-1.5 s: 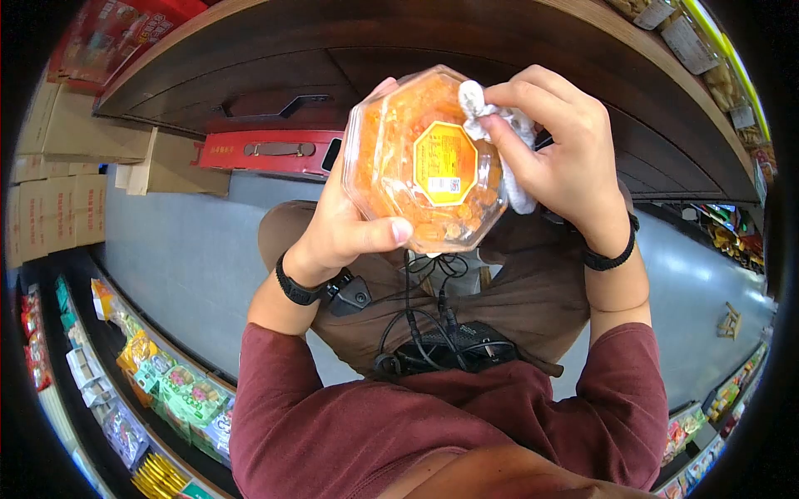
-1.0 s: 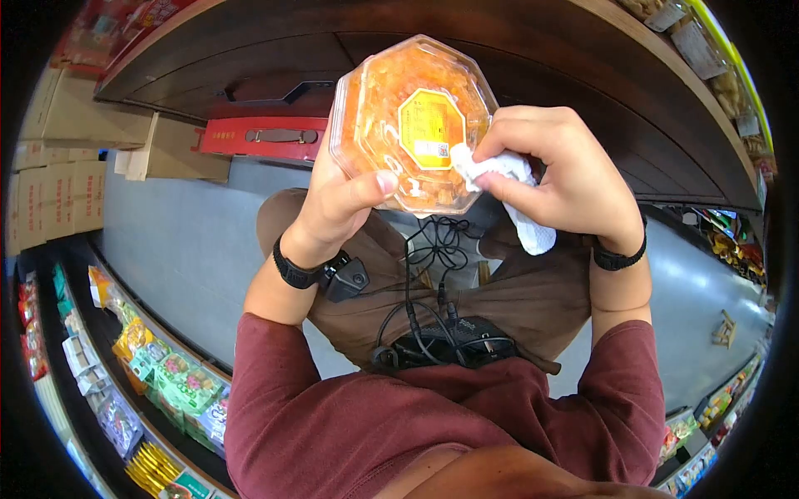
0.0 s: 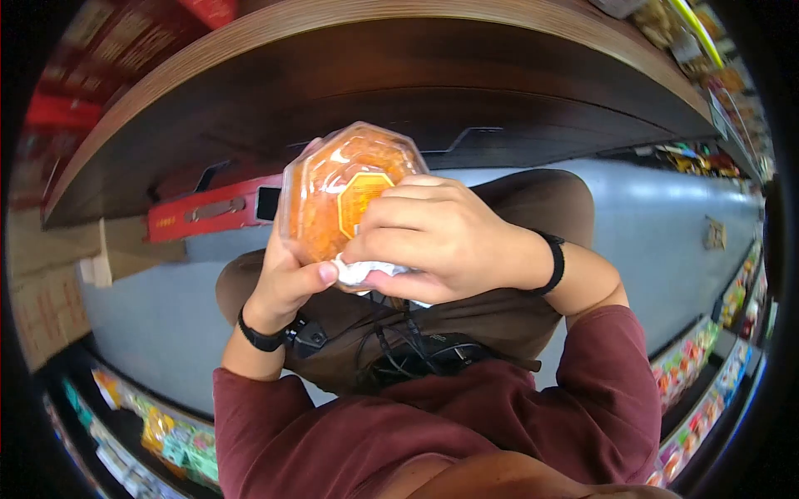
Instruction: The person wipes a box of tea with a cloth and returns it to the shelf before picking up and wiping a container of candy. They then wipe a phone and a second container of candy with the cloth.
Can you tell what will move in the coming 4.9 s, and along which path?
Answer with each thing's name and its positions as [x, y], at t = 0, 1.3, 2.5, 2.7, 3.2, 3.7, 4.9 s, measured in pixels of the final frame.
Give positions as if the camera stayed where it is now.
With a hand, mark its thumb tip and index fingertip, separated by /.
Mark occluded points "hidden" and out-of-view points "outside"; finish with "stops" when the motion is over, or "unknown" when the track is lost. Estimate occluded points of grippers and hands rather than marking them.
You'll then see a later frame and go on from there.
octagonal clear container of orange candy: [350, 200] [251, 210] [318, 201] [360, 214] [411, 183] [396, 214] [255, 328]
white cloth: [372, 271] [265, 263] [316, 266] [351, 276] [399, 220] [397, 262] [289, 350]
left hand: [338, 266]/[323, 148] [169, 316]/[195, 217] [227, 282]/[288, 204] [268, 291]/[348, 189] [343, 229]/[397, 135] [313, 293]/[361, 154] [227, 399]/[212, 269]

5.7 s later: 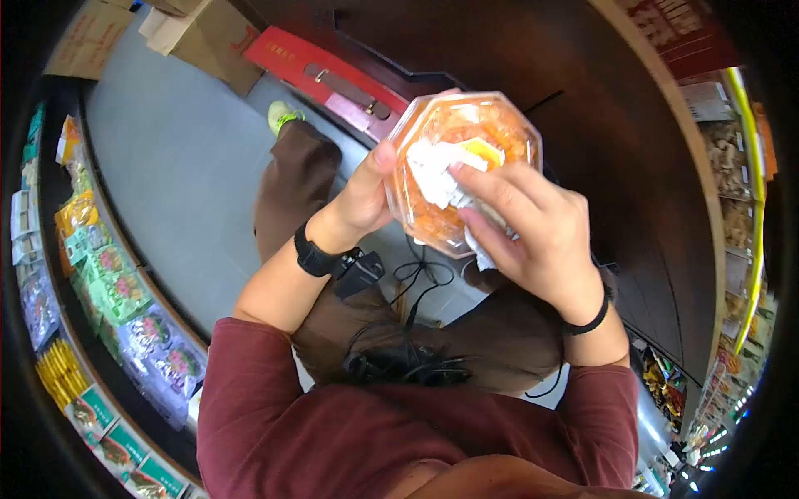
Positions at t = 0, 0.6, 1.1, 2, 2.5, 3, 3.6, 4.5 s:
octagonal clear container of orange candy: [464, 168] [442, 195] [473, 210] [499, 231] [481, 252] [451, 216] [511, 326] hidden
white cloth: [443, 175] [450, 187] [492, 195] [486, 240] [496, 219] [530, 261] [542, 366] [636, 337]
left hand: [384, 140]/[463, 103] [382, 165]/[449, 142] [437, 182]/[483, 155] [466, 212]/[500, 181] [459, 226]/[490, 185] [400, 235]/[431, 133] [479, 385]/[434, 249] unknown
right hand: [475, 210]/[459, 171] [453, 211]/[467, 177] [494, 218]/[504, 202] [486, 256]/[492, 234] [504, 230]/[512, 212] [517, 247]/[530, 233] [576, 339]/[577, 319] [666, 321]/[640, 324]

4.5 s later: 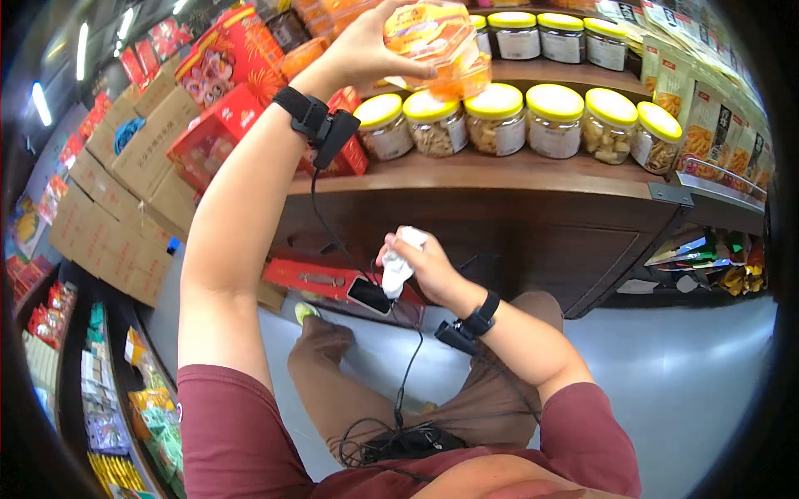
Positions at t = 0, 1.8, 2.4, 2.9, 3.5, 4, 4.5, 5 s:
white cloth: [399, 259] hidden [388, 294] [395, 303] [396, 293] [368, 293] [354, 289] [348, 287]
smartphone in white case: [371, 296] [371, 296] [371, 296] [376, 295] [329, 303] [297, 304] stops

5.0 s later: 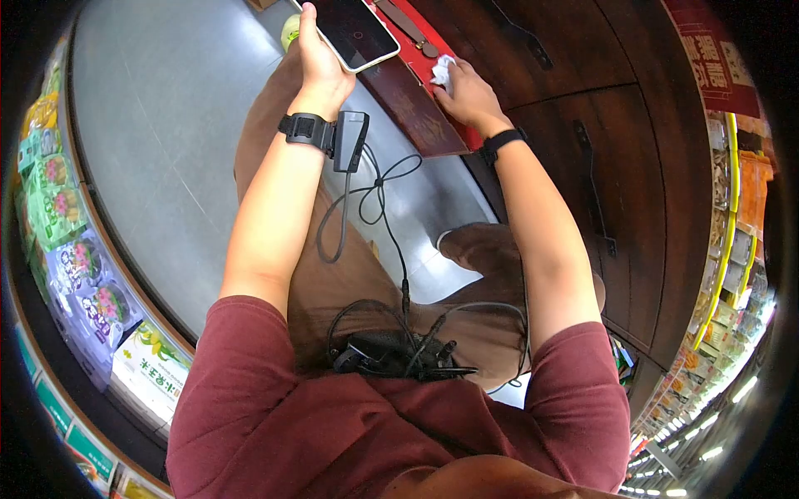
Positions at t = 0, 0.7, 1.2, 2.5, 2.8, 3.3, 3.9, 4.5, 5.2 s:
white cloth: [442, 71] [436, 61] [452, 88] [426, 93] [456, 141] [520, 196] [539, 210] [537, 207] [533, 204]
smartphone in white case: [351, 27] [344, 33] [340, 34] [337, 29] [418, 67] [451, 100] [454, 90] [450, 87] [459, 91]
left hand: [304, 5]/outside [294, 2]/outside [286, 4]/outside [327, 13]/[346, 17] [425, 71]/[427, 65] [449, 99]/[445, 88] [443, 55]/[464, 78] [416, 46]/[461, 65] [440, 62]/[460, 70]
right hand: [438, 88]/[453, 64] [445, 78]/[445, 48] [465, 92]/[464, 85] [432, 89]/[429, 79] [472, 136]/[470, 130] [538, 191]/[531, 174] [554, 207]/[549, 191] [553, 202]/[548, 188] [547, 201]/[544, 188]

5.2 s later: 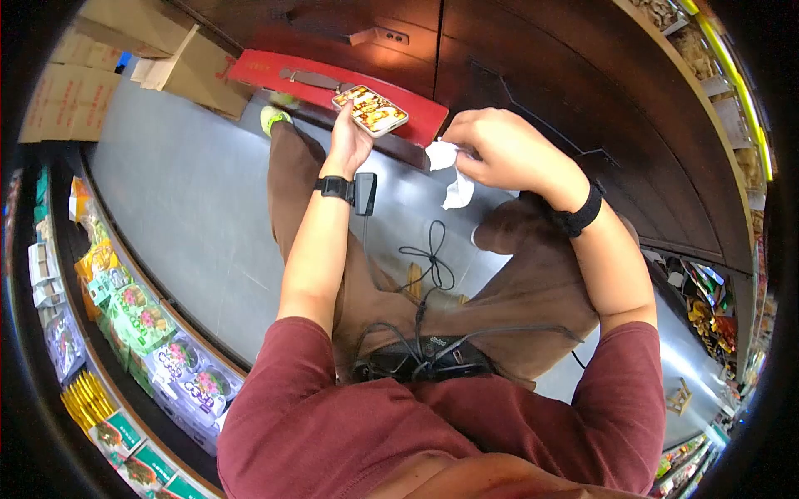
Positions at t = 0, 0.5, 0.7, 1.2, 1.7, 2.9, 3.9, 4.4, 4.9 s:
white cloth: [449, 171] [449, 167] [453, 169] [489, 174] [501, 170] [502, 141] [556, 107] [591, 162] outside
octagonal clear container of orange candy: hidden hidden hidden hidden hidden hidden hidden [547, 25] [454, 17]
left hand: [346, 98]/[371, 91] [371, 117]/[373, 118] [336, 102]/[337, 95] unknown
right hand: [460, 159]/[455, 149] [463, 154]/[454, 144] [465, 155]/[459, 145] [506, 158]/[495, 145] [519, 156]/[512, 142] [519, 131]/[510, 125] [575, 94]/[558, 77] [665, 49]/outside [584, 9]/outside

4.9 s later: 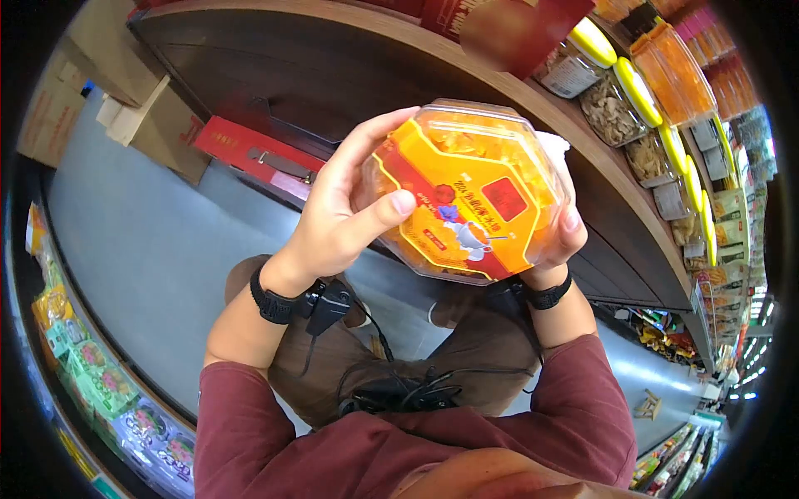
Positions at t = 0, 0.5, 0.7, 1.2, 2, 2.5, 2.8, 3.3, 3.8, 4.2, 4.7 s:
white cloth: [553, 147] [573, 153] [582, 167] [579, 188] [474, 236] [530, 210] [467, 242] [503, 227] [511, 227] [535, 217] [548, 190]
octagonal clear container of orange candy: [464, 193] [493, 207] [505, 217] [502, 225] [447, 233] [461, 221] [443, 239] [454, 226] [456, 237] [458, 237] [460, 223]
left hand: [415, 199]/[411, 110] [431, 219]/[419, 101] [470, 242]/[456, 125] [481, 267]/[475, 172] [458, 267]/[457, 198] [457, 272]/[444, 196] [455, 273]/[449, 205] [455, 277]/[445, 205] [455, 283]/[448, 211] [450, 286]/[445, 203] [437, 234]/[433, 138]
right hand: [571, 210]/[514, 134] [600, 210]/[529, 142] [604, 225]/[545, 156] [598, 257]/[556, 178] [481, 271]/[477, 244] [525, 231]/[525, 204] [480, 262]/[476, 238] [490, 252]/[498, 228] [499, 251]/[506, 231] [528, 248]/[528, 211] [549, 215]/[531, 184]

